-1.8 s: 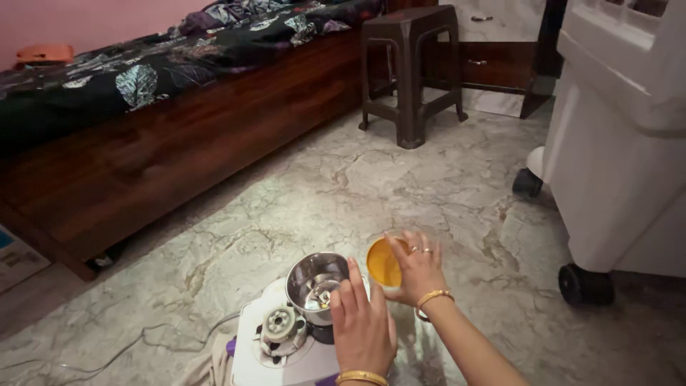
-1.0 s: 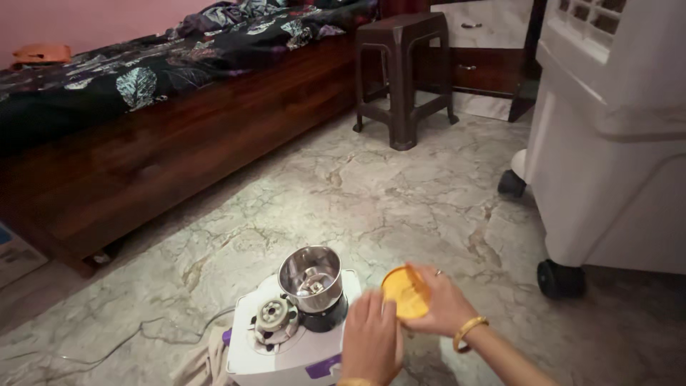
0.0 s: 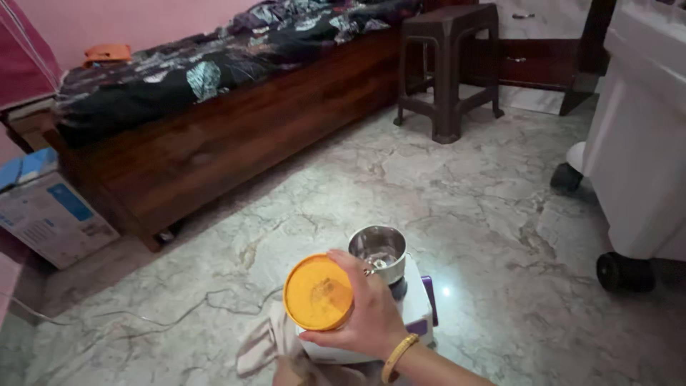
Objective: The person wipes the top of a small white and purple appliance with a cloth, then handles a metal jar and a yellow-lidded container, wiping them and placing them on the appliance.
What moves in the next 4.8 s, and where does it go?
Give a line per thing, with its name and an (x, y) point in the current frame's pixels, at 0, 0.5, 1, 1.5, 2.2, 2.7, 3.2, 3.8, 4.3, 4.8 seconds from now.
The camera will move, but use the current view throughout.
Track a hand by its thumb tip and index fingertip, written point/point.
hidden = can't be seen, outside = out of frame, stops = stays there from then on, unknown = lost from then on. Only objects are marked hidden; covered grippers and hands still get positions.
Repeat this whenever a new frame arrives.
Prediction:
yellow-lidded plastic container: (319, 294) (293, 297) (291, 284) (299, 284) (309, 280) (281, 274) (297, 276) (294, 253) (290, 237) (318, 244)
beige cloth: (268, 345) (239, 314) (287, 320) (291, 330) (295, 267) (265, 345) (293, 309) (272, 332) (275, 315) (266, 318)
left hand: (285, 337)/(279, 338) (203, 303)/(217, 302) (268, 276)/(256, 263) (282, 295)/(295, 272) (290, 281)/(309, 260) (270, 307)/(277, 295) (262, 262)/(267, 259) (244, 277)/(264, 283) (227, 258)/(249, 247) (240, 261)/(240, 259)
right hand: (304, 335)/(333, 252) (286, 339)/(304, 246) (283, 310)/(295, 253) (281, 313)/(293, 253) (289, 315)/(307, 244) (272, 304)/(296, 239) (287, 268)/(299, 247) (291, 232)/(314, 213) (316, 205)/(316, 195) (312, 221)/(339, 206)

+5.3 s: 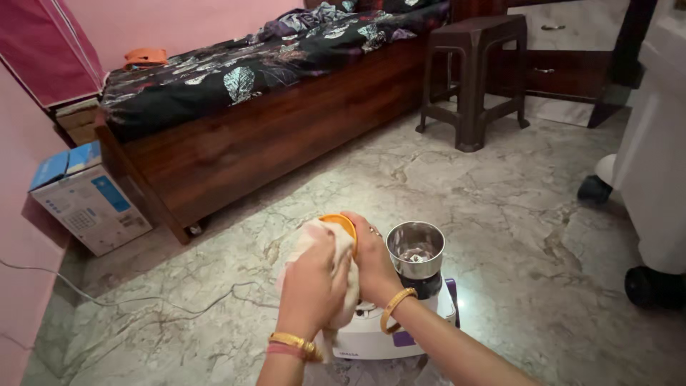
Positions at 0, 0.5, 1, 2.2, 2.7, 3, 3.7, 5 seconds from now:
yellow-lidded plastic container: (340, 234) (330, 253) (344, 247) (332, 243) (302, 256) (309, 278) (298, 352) (272, 343)
beige cloth: (334, 277) (324, 308) (337, 311) (285, 292) (280, 336) (262, 334) (257, 280) (394, 319)
left hand: (344, 260)/(337, 249) (304, 265)/(312, 251) (336, 242)/(339, 230) (250, 235)/(256, 230) (251, 266)/(268, 277) (245, 287)/(221, 301) (277, 281)/(251, 281) (410, 288)/(385, 264)
right hand: (335, 253)/(342, 213) (316, 275)/(341, 217) (328, 258)/(334, 214) (311, 253)/(349, 215) (288, 272)/(318, 222) (291, 286)/(332, 249) (281, 376)/(304, 313) (451, 265)/(436, 269)

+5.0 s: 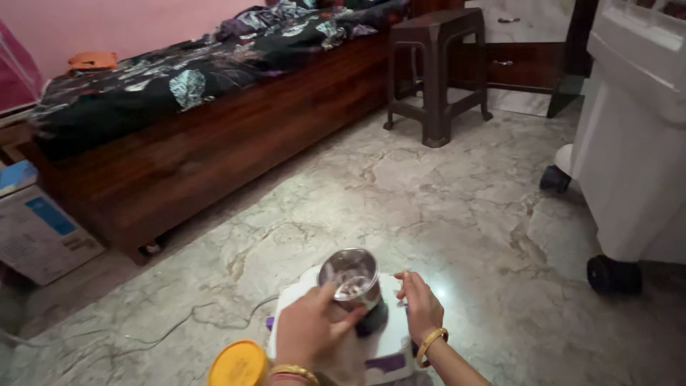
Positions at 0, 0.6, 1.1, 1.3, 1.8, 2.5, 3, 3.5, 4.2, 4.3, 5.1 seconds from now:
beige cloth: (346, 348) (366, 342) (337, 346) (338, 347) (313, 351) (299, 309) (303, 320) (304, 325) (305, 315) (304, 323) (296, 351)
small white and pale yellow lid: hidden hidden (302, 278) (302, 278) (302, 278) (302, 278) (302, 278) (302, 278) (302, 278) (302, 278) (283, 282)
left hand: (363, 311)/(336, 286) (365, 295)/(336, 278) (324, 313)/(280, 321) (327, 312)/(295, 331) (297, 316)/(277, 308) (287, 283)/(274, 283) (304, 288)/(298, 275) (310, 289)/(314, 285) (312, 296)/(311, 284) (311, 298)/(312, 282) (306, 311)/(295, 279)
right hand: (411, 277)/(398, 280) (385, 292)/(390, 287) (396, 271)/(400, 261) (398, 268)/(399, 257) (415, 260)/(425, 248) (308, 274)/(301, 266) (305, 290)/(303, 269) (302, 286)/(301, 276) (306, 279)/(307, 268) stops

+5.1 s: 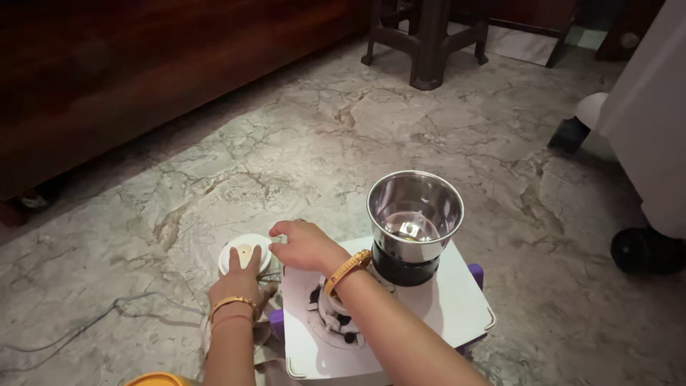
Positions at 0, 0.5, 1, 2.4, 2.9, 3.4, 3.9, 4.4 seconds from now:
beige cloth: (259, 341) (214, 333) (225, 337) outside outside outside (233, 308) (272, 308)
small white and pale yellow lid: (245, 255) (244, 256) (255, 261) (175, 297) (201, 328) (230, 362) (245, 380) (245, 380)
left hand: (273, 288)/(258, 245) (266, 272)/(258, 252) (274, 265)/(237, 263) (160, 303)/(126, 306) (145, 350)/(134, 325) (112, 331)/(112, 345) (186, 285)/(197, 266) (324, 278)/(313, 264)
right hand: (272, 247)/(273, 235) (273, 250)/(274, 237) (274, 247)/(274, 236) (220, 319)/(217, 298) (232, 338)/(231, 339) outside/(238, 350) (313, 310)/(387, 253) (380, 262)/(462, 202)

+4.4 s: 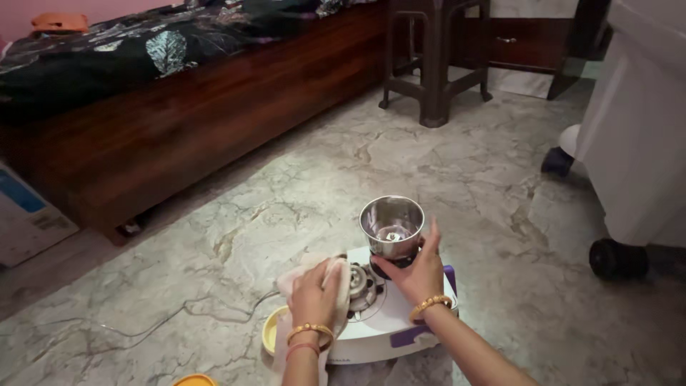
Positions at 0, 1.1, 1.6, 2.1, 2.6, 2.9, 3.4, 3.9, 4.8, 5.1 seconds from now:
beige cloth: (302, 295) (315, 305) (343, 288) (285, 323) (292, 357) (292, 354) (313, 333) (316, 332) (304, 322) (285, 338)
steel grinder jar with black base: (392, 233) (442, 229) (423, 227) (409, 231) (390, 232) (402, 236) (433, 240) (433, 234) (416, 232) (416, 235)
left hand: (337, 274)/(330, 266) (387, 266)/(389, 263) (359, 286)/(365, 282) (348, 268)/(340, 257) (344, 293)/(324, 276) (344, 288)/(328, 271) (365, 293)/(363, 273) (382, 278)/(377, 265) (372, 283)/(368, 265) (342, 282)/(330, 276)
right hand: (374, 261)/(431, 218) (407, 241)/(461, 233) (393, 246)/(443, 229) (382, 255)/(431, 231) (371, 260)/(415, 224) (377, 264)/(424, 230) (395, 259)/(440, 237) (392, 260)/(442, 235) (385, 261)/(428, 233) (383, 263)/(421, 230)

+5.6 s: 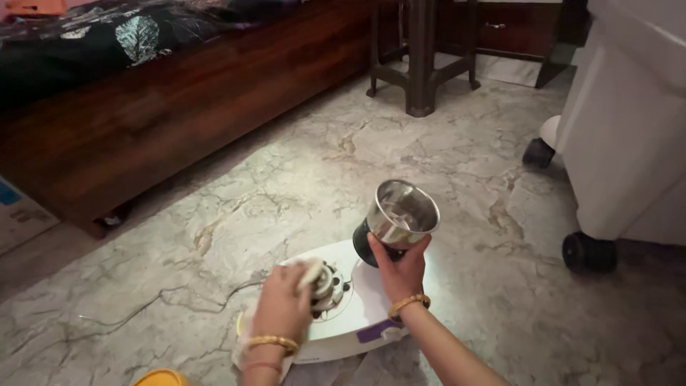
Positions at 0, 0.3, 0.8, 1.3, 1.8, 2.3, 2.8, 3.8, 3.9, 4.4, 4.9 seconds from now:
beige cloth: (253, 327) (287, 340) (251, 361) (264, 361) (162, 319) (351, 256) (348, 295) (345, 291) (348, 294) (352, 305) (349, 303)
steel grinder jar with black base: (398, 221) (304, 260) (204, 297) (194, 315) (182, 330) stops
left hand: (308, 287)/(304, 268) (278, 260)/(277, 257) (196, 308)/(176, 309) (200, 331)/(183, 351) (184, 312)/(152, 311) (318, 254)/(310, 232) (320, 264)/(304, 252) stops
right hand: (368, 239)/(413, 223) (309, 293)/(348, 235) (312, 284)/(329, 246) (319, 273)/(333, 256) (355, 247)/(353, 241) (377, 225)/(386, 222) (365, 295)/(357, 268) (357, 270)/(356, 244) (359, 283)/(353, 256) (333, 347)/(338, 315) (361, 267)/(371, 233)

